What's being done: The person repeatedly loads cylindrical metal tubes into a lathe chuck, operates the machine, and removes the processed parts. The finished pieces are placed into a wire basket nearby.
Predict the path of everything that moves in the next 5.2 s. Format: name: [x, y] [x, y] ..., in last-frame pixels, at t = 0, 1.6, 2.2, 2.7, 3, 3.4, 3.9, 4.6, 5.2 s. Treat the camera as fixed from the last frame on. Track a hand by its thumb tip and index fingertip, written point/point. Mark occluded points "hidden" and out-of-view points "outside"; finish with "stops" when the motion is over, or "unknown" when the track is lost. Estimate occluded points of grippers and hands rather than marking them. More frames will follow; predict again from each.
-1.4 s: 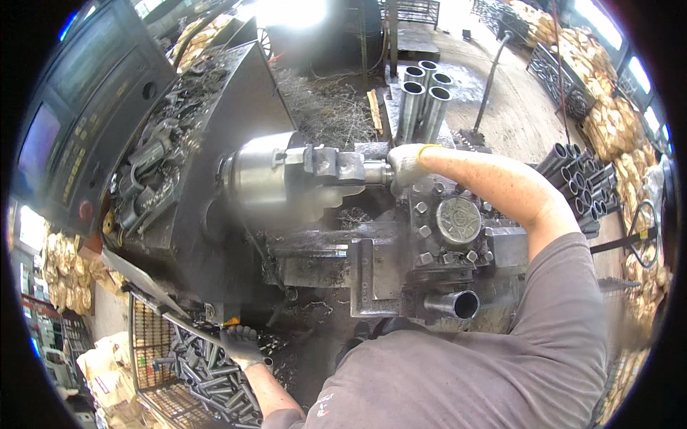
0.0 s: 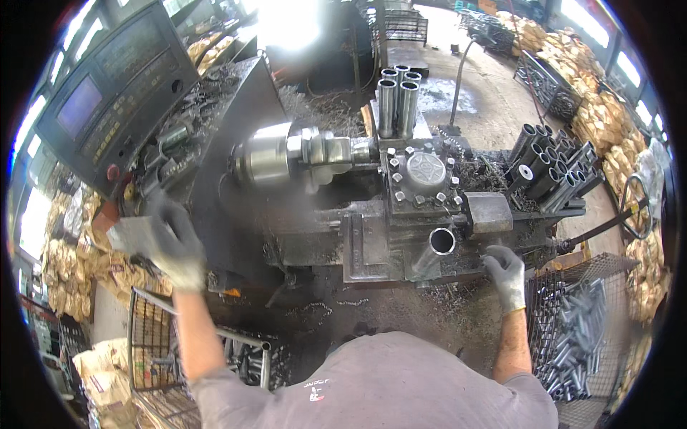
left hand: [180, 212]/[166, 200] outside outside unknown
right hand: [486, 259]/[488, 249] outside unknown

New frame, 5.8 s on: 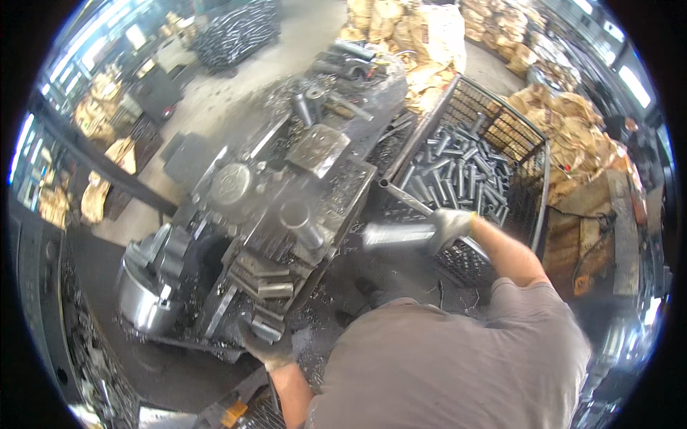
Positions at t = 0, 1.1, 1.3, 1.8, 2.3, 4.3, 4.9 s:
steel tube: [304, 228] [252, 337] [234, 306] [190, 189] [190, 224] hidden hidden
split metal sleeve half: [275, 290] [257, 277] [229, 289] [190, 196] [192, 233] hidden hidden
split metal sleeve half: [266, 328] [249, 336] [224, 301] [194, 200] hidden hidden hidden
dark metal lever rod: [268, 373] [268, 373] [268, 373] [259, 356] [283, 379] hidden hidden
left hand: [238, 317]/[253, 299] [221, 326]/[229, 310] [207, 317]/[212, 290] [251, 352]/[254, 347] [272, 409]/[275, 404] [454, 408]/[453, 404] [569, 257]/[568, 249]
right hand: [432, 246]/[429, 236] [264, 294]/[261, 279] [247, 319]/[247, 299] [204, 180]/[188, 179] [210, 224]/[203, 215] [325, 401]/[321, 400] [439, 423]/[433, 421]

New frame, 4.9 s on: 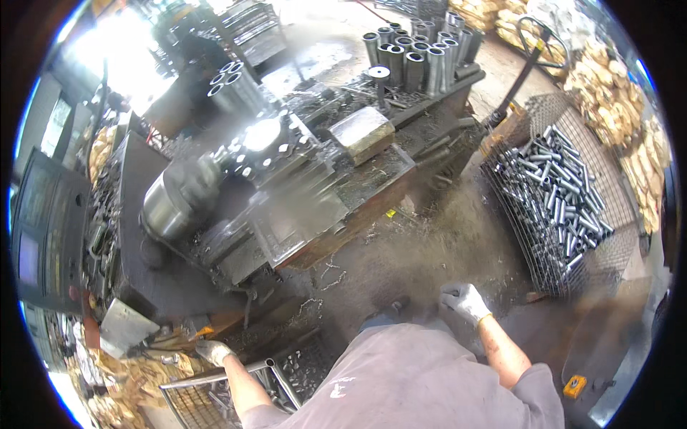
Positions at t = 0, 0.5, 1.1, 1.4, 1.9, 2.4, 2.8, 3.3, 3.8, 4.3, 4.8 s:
steel tube: hidden hidden hidden hidden hidden hidden hidden hidden [218, 155] [218, 155] [237, 158]
steel tube: hidden hidden hidden hidden hidden hidden [526, 192] [333, 271] [258, 222] [253, 212] [253, 212]
steel tube: hidden hidden hidden hidden hidden [568, 187] [536, 189] [432, 189] [314, 189] stops
left hand: [202, 337]/[199, 340] [316, 264]/[311, 263] [535, 123]/[540, 108] [528, 92]/[525, 83] [526, 89]/[526, 84] [534, 103]/[531, 98] [531, 209]/[520, 196] [353, 273]/[329, 271] [281, 222]/[269, 224] [241, 218]/[219, 204] [181, 202]/[159, 188]
right hand: [443, 298]/[443, 293] [458, 272]/[458, 269] [549, 207]/[552, 204] [564, 191]/[567, 187] [558, 182]/[561, 185] [560, 192]/[564, 192] [536, 209]/[531, 196] [430, 215]/[411, 198] [311, 212]/[304, 190] [311, 121]/[300, 108] [250, 163]/[253, 160]

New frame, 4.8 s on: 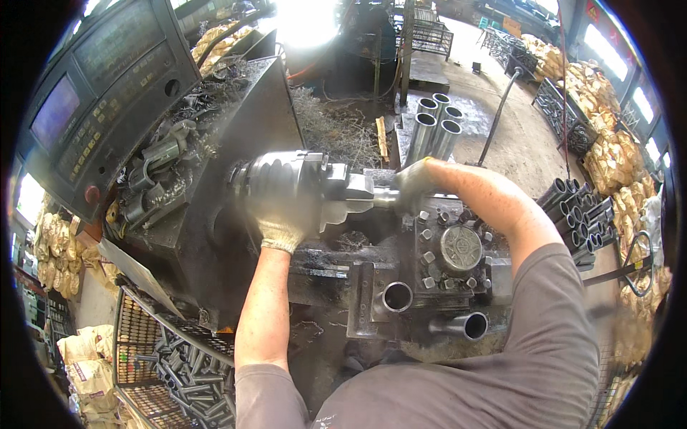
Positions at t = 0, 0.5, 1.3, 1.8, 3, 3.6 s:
steel tube: [391, 197] [440, 186] [354, 335] [395, 368] [531, 270] [531, 270]
steel tube: [392, 300] [392, 300] [392, 300] [392, 300] [312, 326] [323, 330]
split metal sleeve half: [381, 197] [429, 185] [363, 337] [361, 320] [361, 320] [345, 317]
split metal sleeve half: hidden hidden [355, 343] [327, 338] [297, 316] [313, 323]
left hand: [303, 194]/[292, 161] [299, 196]/[292, 163] [360, 329]/[363, 325] [328, 325]/[324, 314] [275, 282]/[312, 284] [293, 296]/[328, 292]
right hand: [401, 217]/[399, 208] [459, 208]/[458, 185] [374, 368]/[386, 329] [406, 382]/[398, 362] [404, 371]/[408, 358] [348, 329]/[357, 315]

